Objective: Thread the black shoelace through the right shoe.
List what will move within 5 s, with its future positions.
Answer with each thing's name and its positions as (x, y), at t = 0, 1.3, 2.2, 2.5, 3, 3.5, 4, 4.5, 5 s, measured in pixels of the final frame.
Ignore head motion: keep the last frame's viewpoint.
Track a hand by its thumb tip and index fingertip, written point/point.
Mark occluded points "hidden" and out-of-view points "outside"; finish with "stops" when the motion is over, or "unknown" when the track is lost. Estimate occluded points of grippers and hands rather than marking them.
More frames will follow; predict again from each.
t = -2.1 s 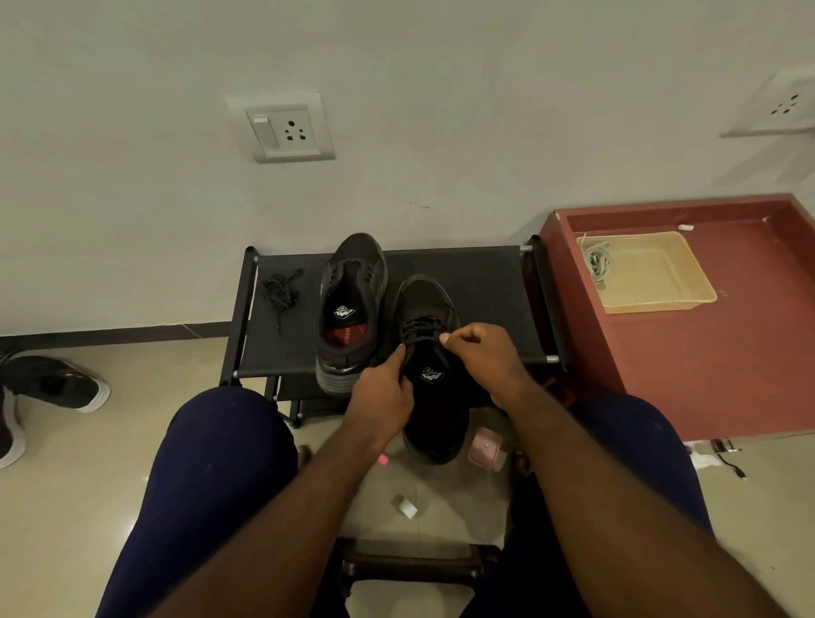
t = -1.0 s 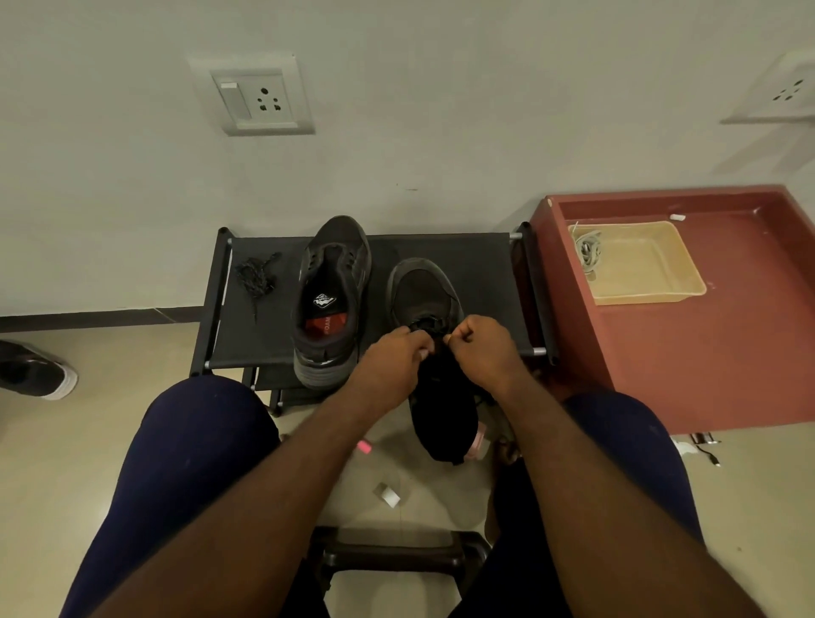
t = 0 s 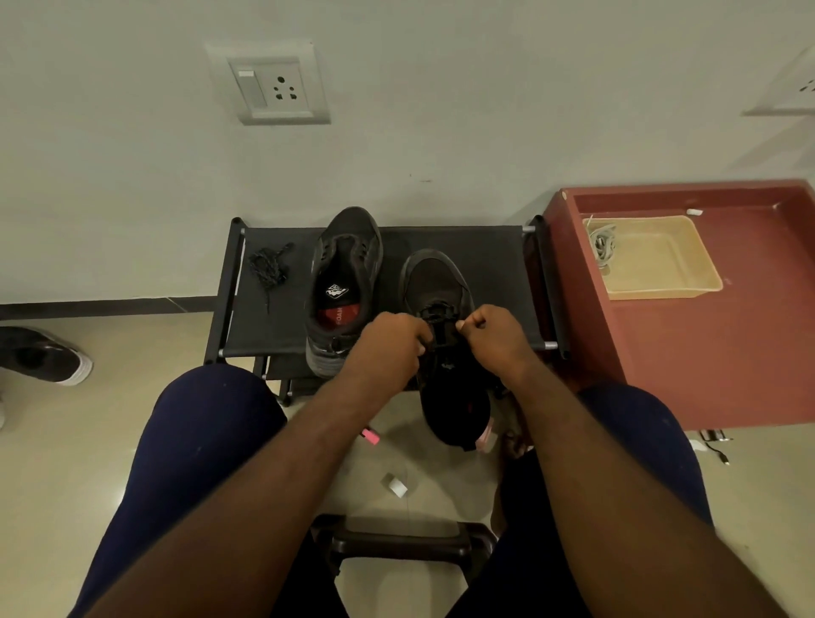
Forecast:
black sneaker: (446, 349) (442, 347) (428, 335) (439, 333) (439, 337) (437, 334) (439, 334) (437, 334) (434, 345)
black shoelace: (437, 319) (436, 317) (428, 311) (442, 312) (442, 320) (440, 314) (439, 315) (436, 301) (441, 314)
left hand: (416, 348)/(429, 337) (419, 337)/(414, 322) (405, 321)/(400, 327) (420, 322)/(419, 335) (417, 331)/(423, 335) (421, 325)/(425, 334) (419, 323)/(423, 326) (418, 320)/(415, 298) (447, 284)/(465, 305)
right hand: (461, 321)/(467, 334) (460, 320)/(461, 329) (456, 320)/(454, 326) (466, 318)/(467, 332) (472, 330)/(464, 331) (467, 324)/(459, 328) (462, 322)/(459, 319) (463, 319)/(454, 306) (448, 309)/(451, 301)

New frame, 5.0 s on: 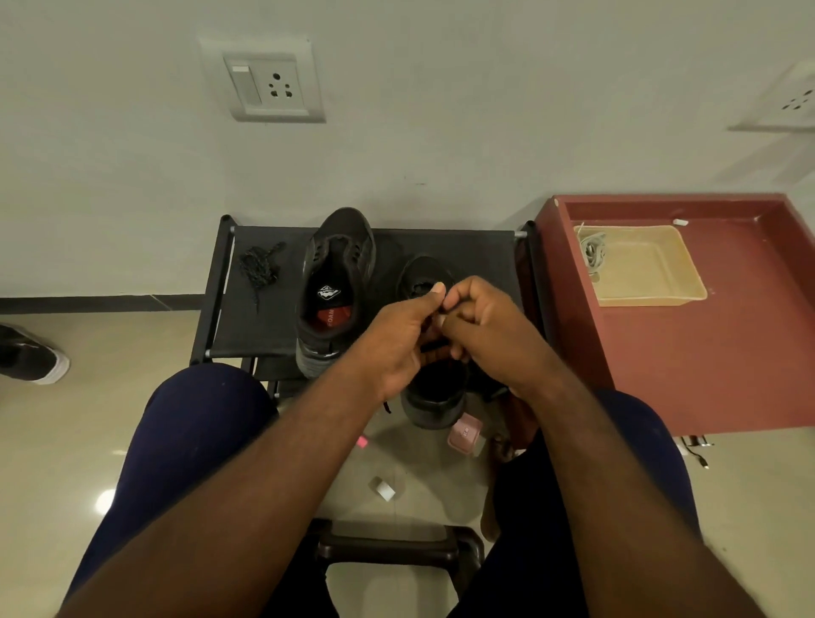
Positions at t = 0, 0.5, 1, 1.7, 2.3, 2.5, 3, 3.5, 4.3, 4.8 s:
black shoelace: (436, 319) (434, 299) (418, 299) (425, 293) (435, 310) (429, 314) (421, 314) (427, 317) (423, 315) (419, 317)
left hand: (443, 289)/(460, 310) (413, 272)/(419, 266) (381, 273)/(388, 269) (404, 247)/(400, 233) (401, 357)/(406, 321) (397, 373)/(409, 328) (398, 380)/(412, 334) (400, 383)/(403, 339) (407, 384)/(415, 347) (407, 386)/(414, 348)
right hand: (443, 314)/(446, 305) (474, 306)/(476, 330) (505, 295)/(503, 281) (528, 282)/(516, 266) (450, 326)/(445, 338) (439, 328)/(434, 331) (452, 314)/(444, 327) (461, 323)/(458, 297) (425, 317)/(430, 320) (424, 323)/(428, 324)

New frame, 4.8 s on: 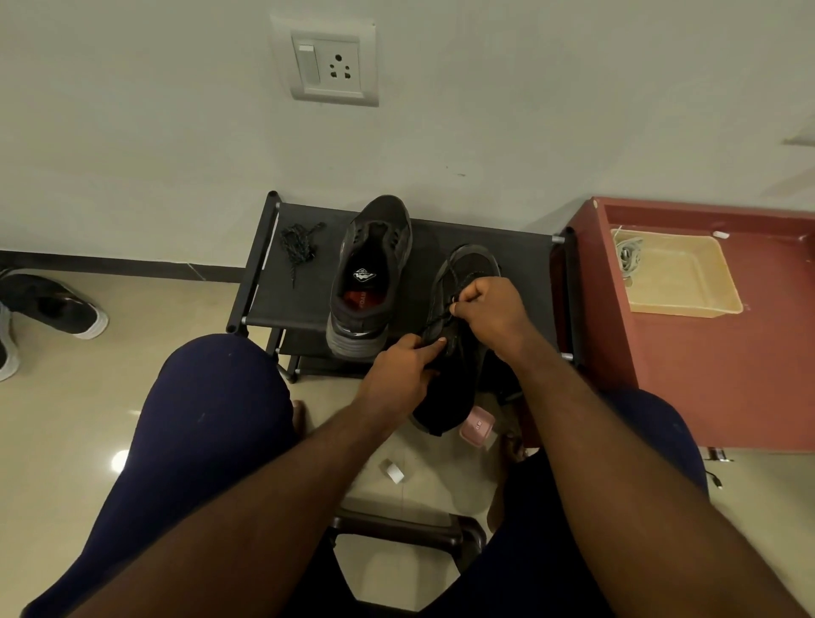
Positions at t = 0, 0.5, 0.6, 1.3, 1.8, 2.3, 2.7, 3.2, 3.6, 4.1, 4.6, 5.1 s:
black shoelace: (450, 303) (451, 301) (450, 303) (452, 310) (457, 305) (463, 305) (466, 307) (462, 310) (476, 305) (452, 304) (446, 298) (449, 286)
left hand: (432, 369)/(442, 333) (433, 370)/(441, 332) (434, 372)/(442, 335) (434, 369)/(434, 340) (442, 319)/(433, 313) (449, 296)/(442, 309) (452, 311)/(436, 324) (439, 324)/(432, 339) (440, 304)/(453, 312) (436, 328)/(433, 336) stops
right hand: (454, 309)/(458, 311) (453, 312)/(457, 312) (455, 314)/(459, 312) (454, 316)/(464, 317) (466, 361)/(468, 344) (468, 363)/(469, 338) (471, 361)/(470, 336) (471, 370)/(468, 345) (463, 360)/(467, 341) (446, 328)/(470, 322) (458, 274)/(464, 292) (457, 233)/(465, 240)

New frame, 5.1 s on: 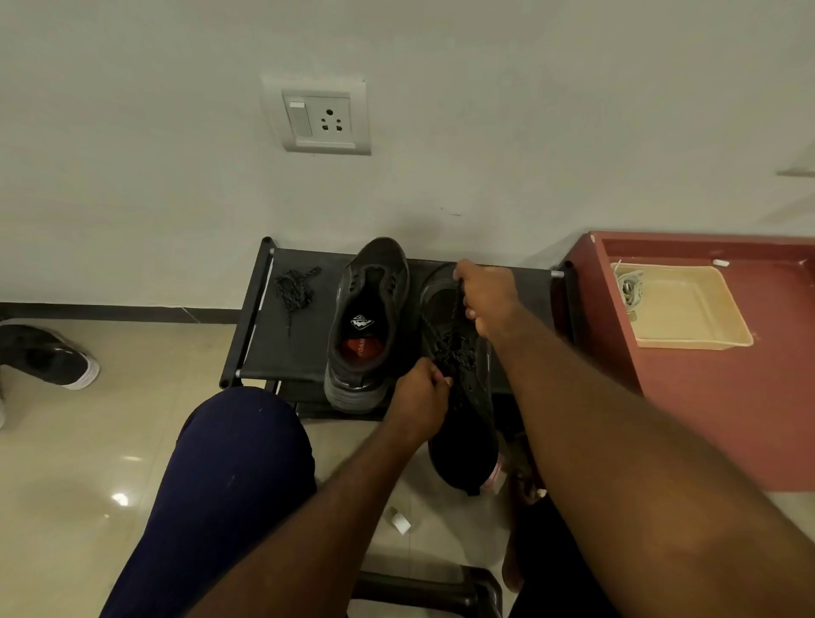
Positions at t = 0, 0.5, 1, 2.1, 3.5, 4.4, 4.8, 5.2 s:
black shoelace: (451, 331) (447, 353) (474, 369) (438, 368) (452, 352) (464, 342) (460, 343) (453, 350)
left hand: (445, 375)/(439, 383) (439, 362)/(438, 373) (462, 354)/(468, 362) (401, 318)/(420, 342) (434, 369)/(435, 382) (454, 335)/(441, 343) (449, 337)/(444, 341) (436, 362)/(436, 368)
right hand: (455, 277)/(464, 285) (439, 416)/(465, 370) (448, 393)/(477, 352) (484, 386)/(478, 350) (491, 381)/(488, 348) (479, 381)/(483, 345) (479, 378)/(486, 343) (486, 377)/(488, 343)

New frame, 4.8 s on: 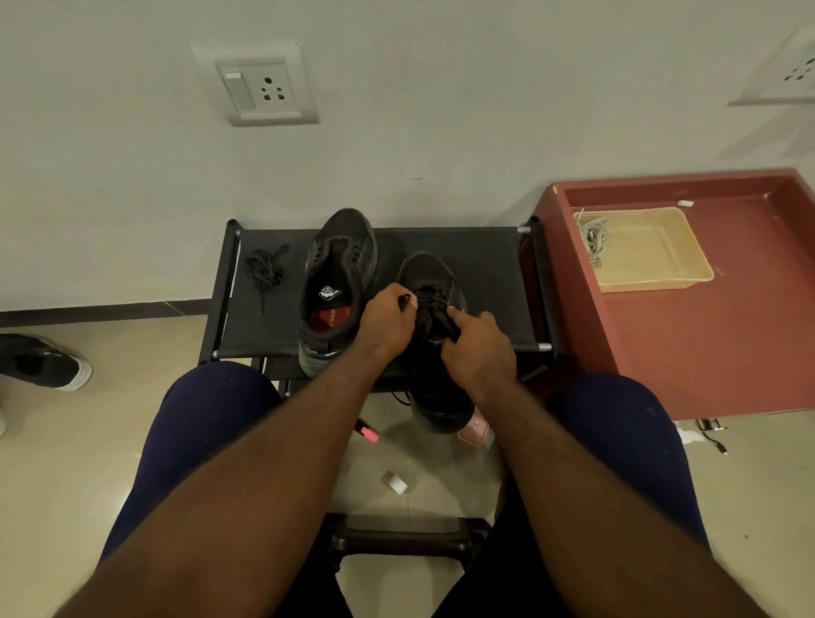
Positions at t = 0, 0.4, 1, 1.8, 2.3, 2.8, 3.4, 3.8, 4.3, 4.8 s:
black shoelace: (427, 303) (420, 311) (418, 317) (427, 306) (423, 309) (426, 305) stops
left hand: (415, 299)/(412, 303) (405, 324)/(405, 330) (397, 338)/(400, 348) (411, 316)/(406, 317) (404, 321)/(413, 323) (406, 313)/(406, 316) (411, 318)/(412, 320) (408, 314)/(410, 315) (408, 327)/(419, 330) (417, 313)/(411, 325)
right hand: (447, 335)/(452, 301) (454, 333)/(454, 301) (459, 336)/(454, 305) (455, 336)/(451, 313) (456, 334)/(454, 310) (458, 335)/(454, 312) (454, 338)/(453, 317) (453, 338)/(453, 321) (452, 339)/(455, 315) (449, 342)/(454, 311)

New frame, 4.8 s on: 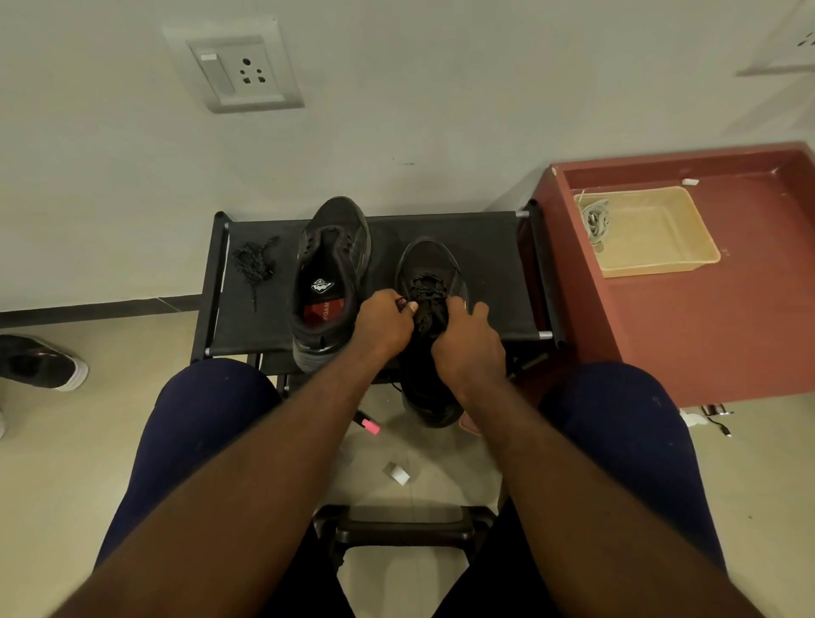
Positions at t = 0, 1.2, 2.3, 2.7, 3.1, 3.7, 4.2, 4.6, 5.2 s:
black sneaker: (427, 331) (429, 332) (428, 328) (431, 334) (437, 340) (431, 339) (440, 327) (446, 326) (449, 321)
black shoelace: (424, 293) (418, 285) (424, 282) (462, 245) (472, 231) (487, 309) (450, 283) (446, 287) (452, 296)
left hand: (413, 304)/(407, 317) (397, 277)/(408, 284) (402, 289)/(394, 282) (464, 189)/(487, 174) (450, 187)/(465, 167) (456, 288)/(437, 272) (444, 328)/(434, 302) (440, 319)/(432, 313) (455, 332)/(440, 309)
right hand: (447, 334)/(452, 301) (433, 318)/(442, 295) (447, 307)/(440, 304) (438, 308)/(443, 315) (497, 244)/(468, 267) (542, 272)/(525, 259) (487, 281)/(466, 291) (472, 282)/(458, 306) (486, 298)/(473, 309)

